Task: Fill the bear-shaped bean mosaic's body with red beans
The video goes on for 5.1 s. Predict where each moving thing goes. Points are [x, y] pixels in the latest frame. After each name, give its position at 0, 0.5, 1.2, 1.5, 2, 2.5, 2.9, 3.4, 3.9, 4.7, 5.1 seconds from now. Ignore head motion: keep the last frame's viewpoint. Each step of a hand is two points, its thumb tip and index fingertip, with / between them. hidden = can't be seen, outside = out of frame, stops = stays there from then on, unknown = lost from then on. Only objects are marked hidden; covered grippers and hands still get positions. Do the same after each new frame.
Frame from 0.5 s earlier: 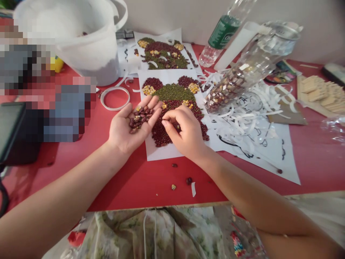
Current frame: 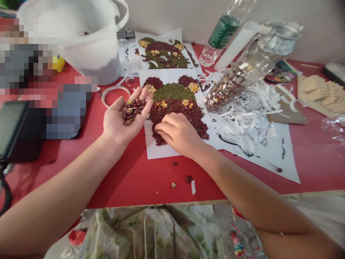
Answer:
handful of red beans with yellow bits: [133, 109] [134, 110] [150, 126] [150, 128] [150, 133] [144, 118] [132, 108] [134, 110] [137, 114] [148, 123] [152, 127]
left hand: [126, 96]/[139, 87] [127, 97]/[139, 88] [145, 109]/[161, 103] [149, 111]/[167, 106] [150, 113]/[168, 105] [137, 101]/[152, 94] [124, 94]/[137, 84] [126, 96]/[140, 85] [129, 98]/[142, 90] [140, 106]/[158, 100] [146, 108]/[162, 104]
right hand: [158, 129]/[156, 132] [161, 131]/[158, 135] [161, 129]/[154, 130] [156, 132]/[152, 134] [157, 133]/[154, 137] [167, 122]/[165, 126] [157, 127]/[156, 131] [159, 130]/[155, 133] [167, 123]/[155, 126] [160, 129]/[153, 131] [168, 124]/[161, 129]

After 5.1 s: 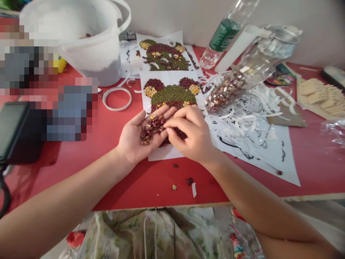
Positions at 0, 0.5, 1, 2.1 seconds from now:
handful of red beans with yellow bits: [153, 129] [151, 133] [151, 135] [136, 114]
left hand: [147, 109]/[163, 105] [150, 114]/[169, 108] [151, 116]/[170, 109] [129, 101]/[140, 92]
right hand: [169, 126]/[162, 131] [156, 138]/[155, 141] [158, 139]/[158, 144] [167, 123]/[164, 127]

